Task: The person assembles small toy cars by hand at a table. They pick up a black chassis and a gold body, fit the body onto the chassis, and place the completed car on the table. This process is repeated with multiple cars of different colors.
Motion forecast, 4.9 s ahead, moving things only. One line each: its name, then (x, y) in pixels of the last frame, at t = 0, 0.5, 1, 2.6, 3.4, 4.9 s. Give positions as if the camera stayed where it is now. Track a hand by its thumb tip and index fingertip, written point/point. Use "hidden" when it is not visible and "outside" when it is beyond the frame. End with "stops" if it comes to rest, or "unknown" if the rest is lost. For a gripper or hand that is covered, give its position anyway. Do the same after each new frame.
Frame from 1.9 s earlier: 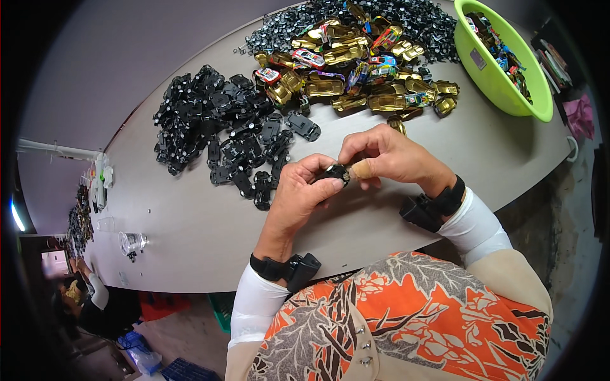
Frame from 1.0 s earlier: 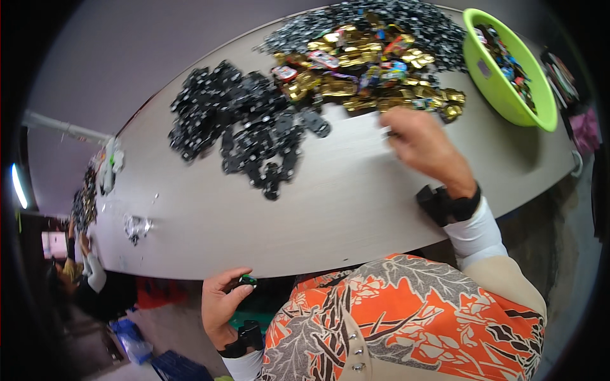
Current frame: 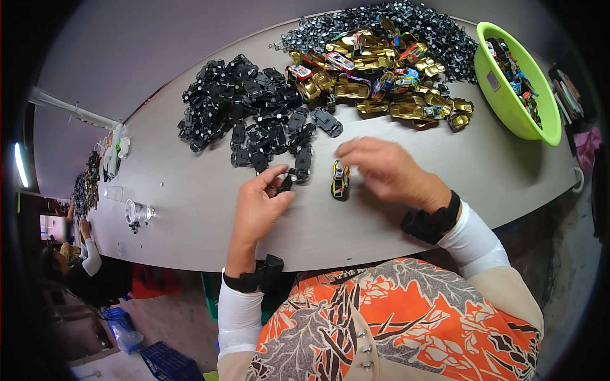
gold car body with yellow and white print: (340, 179) (351, 147) (357, 158) (357, 158) (362, 163) hidden
black car chassis: (286, 181) (325, 149) (340, 157) (349, 160) (351, 165) (337, 134)
left hand: (292, 196)/(286, 166) (336, 164)/(328, 145) (340, 164)/(342, 138) (349, 167)/(348, 143) (358, 183)/(356, 158) (349, 142)/(347, 134)
right hand: (365, 168)/(347, 164) (355, 160)/(351, 146) (364, 149)/(356, 139) (357, 166)/(353, 149) (364, 166)/(361, 153) (363, 162)/(368, 161)

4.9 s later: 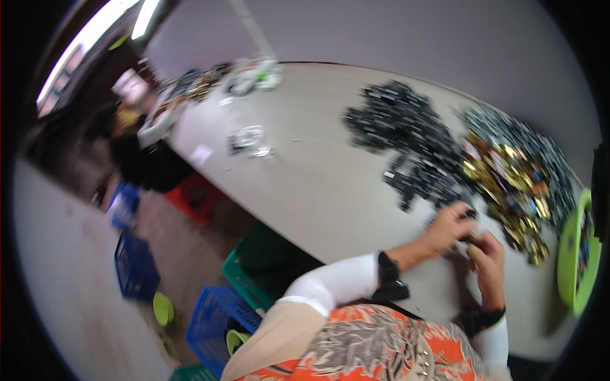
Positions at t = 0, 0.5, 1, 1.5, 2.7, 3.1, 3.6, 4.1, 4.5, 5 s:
black car chassis: (468, 215) (463, 243) (456, 249) (435, 272) hidden hidden hidden hidden hidden hidden
black car chassis: (438, 217) (438, 217) (438, 217) (438, 217) (438, 217) (450, 223) (460, 230) stops
left hand: (472, 227)/(473, 219) (465, 250)/(468, 244) (457, 259)/(462, 254) (427, 279)/(429, 275) (433, 203)/(434, 199) (443, 213)/(444, 210) (450, 229)/(456, 226) (454, 231)/(456, 224) (435, 201)/(438, 199) (447, 214)/(452, 214)
right hand: (472, 246)/(475, 248) (479, 254)/(478, 251) (465, 258)/(464, 259) (437, 278)/(442, 274) (454, 254)/(454, 252) (468, 239)/(470, 241) (466, 238)/(474, 235) (465, 243)/(473, 240) (472, 244)/(478, 237) (474, 244)/(478, 234)

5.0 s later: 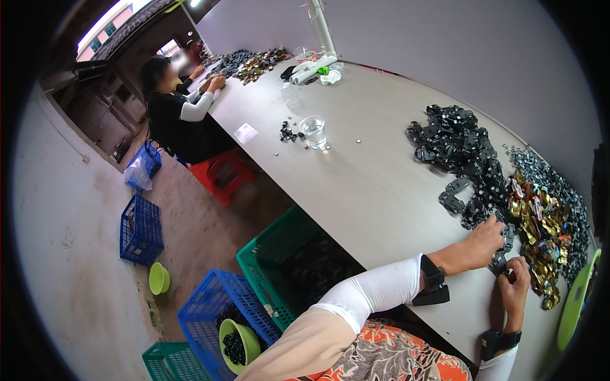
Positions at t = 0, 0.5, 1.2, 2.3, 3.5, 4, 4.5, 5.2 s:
black car chassis: (499, 266) (503, 267) (502, 272) (511, 264) (506, 268) (508, 272) (517, 265) (524, 263)
gold car body with blue and yellow print: hidden hidden hidden (507, 269) (521, 268) (506, 270) (507, 265) (522, 270)
left hand: (488, 246)/(492, 247) (487, 217)/(491, 212) (485, 275)/(496, 265) (502, 261)/(504, 252) (499, 259)/(505, 258) (505, 260)/(503, 263) (502, 271)/(506, 261) (510, 256)/(511, 252)
right hand: (504, 280)/(510, 271) (503, 279)/(509, 265) (500, 280)/(506, 268) (505, 282)/(514, 263) (517, 277)/(526, 263) (507, 283)/(514, 267) (505, 279)/(514, 264) (517, 276)/(529, 262)

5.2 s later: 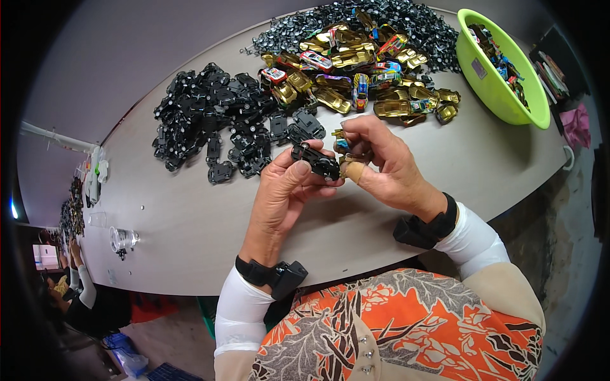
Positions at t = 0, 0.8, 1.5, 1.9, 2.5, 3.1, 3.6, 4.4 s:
black car chassis: (316, 161) (325, 169) (325, 170) (325, 179) (329, 185) (326, 175) (334, 180) (315, 216)
gold car body with blue and yellow print: (343, 150) (331, 166) (339, 162) hidden hidden hidden hidden hidden
left hand: (306, 161)/(317, 142) (329, 179)/(322, 143) (331, 182)/(334, 152) (336, 185)/(334, 173) (339, 187)/(339, 190) (323, 176)/(317, 159) (340, 186)/(344, 178) (324, 223)/(326, 215)
right hand: (346, 162)/(342, 134) (343, 179)/(325, 158) (344, 166)/(342, 157) (352, 181)/(354, 177) (348, 188)/(347, 183) (351, 167)/(343, 161) (360, 170)/(355, 164) (341, 199)/(334, 191)

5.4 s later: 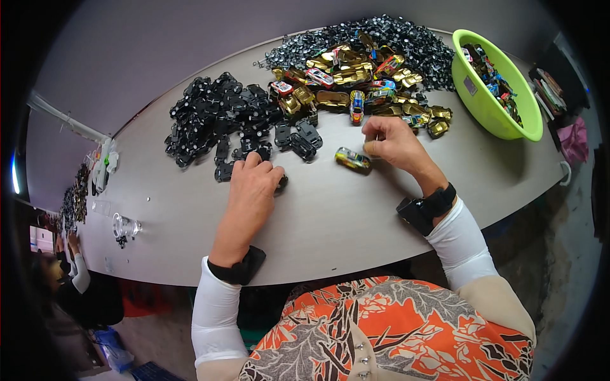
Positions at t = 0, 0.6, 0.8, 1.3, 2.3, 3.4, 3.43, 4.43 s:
black car chassis: (279, 183) (310, 168) (309, 168) (312, 181) (313, 163) (322, 166) (321, 166) (328, 168)
gold car body with green and yellow print: (354, 159) (344, 168) (346, 176) (348, 171) (345, 153) (330, 161) (329, 161) (333, 165)
left hand: (267, 185)/(279, 174) (310, 164)/(313, 153) (308, 163)/(312, 153) (311, 168)/(310, 167) (314, 164)/(313, 141) (328, 174)/(324, 148) (328, 174)/(324, 148) (330, 175)/(331, 150)
right hand: (368, 147)/(367, 137) (364, 166)/(350, 158) (361, 177)/(345, 172) (361, 174)/(357, 160) (346, 160)/(347, 144) (339, 174)/(334, 151) (339, 174)/(333, 150) (336, 173)/(333, 157)

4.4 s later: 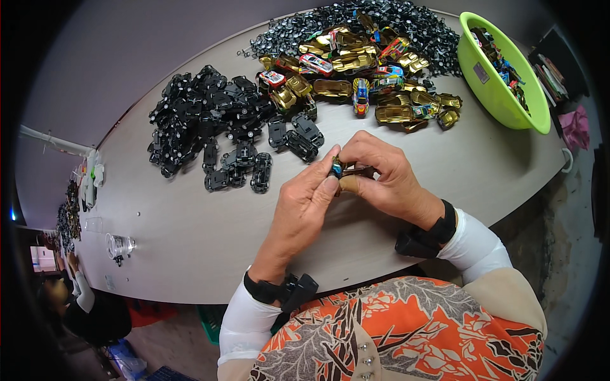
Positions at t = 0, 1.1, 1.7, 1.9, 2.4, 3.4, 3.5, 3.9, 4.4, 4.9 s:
black car chassis: (335, 176) (331, 188) (322, 180) (329, 188) (333, 192) (241, 324) (241, 324) hidden hidden hidden
gold car body with green and yellow print: (338, 169) hidden hidden hidden hidden (244, 322) (244, 322) hidden hidden hidden
gold car body with bright blue print: hidden hidden hidden hidden hidden hidden hidden (337, 164) (335, 158) (325, 170)
black car chassis: (260, 172) (260, 172) (260, 172) (260, 172) (260, 172) (260, 172) (260, 172) (258, 173) (314, 174) (306, 194)
gold car body with striped print: hidden hidden hidden hidden hidden hidden hidden (400, 134) (400, 134) (360, 128)
left hand: (336, 180)/(333, 150) (344, 198)/(345, 189) (325, 174)/(324, 163) (338, 183)/(342, 173) (344, 201)/(347, 194) (244, 329)/(238, 317) (240, 330)/(234, 319) (252, 183)/(243, 166) (339, 180)/(332, 160) (314, 173)/(327, 165)
right hand: (343, 179)/(338, 160) (348, 185)/(344, 180) (355, 180)/(346, 177) (361, 172)/(355, 169) (354, 192)/(349, 190) (389, 118)/(383, 112) (388, 120)/(381, 113) (349, 161)/(340, 144) (343, 165)/(337, 139) (363, 145)/(368, 135)

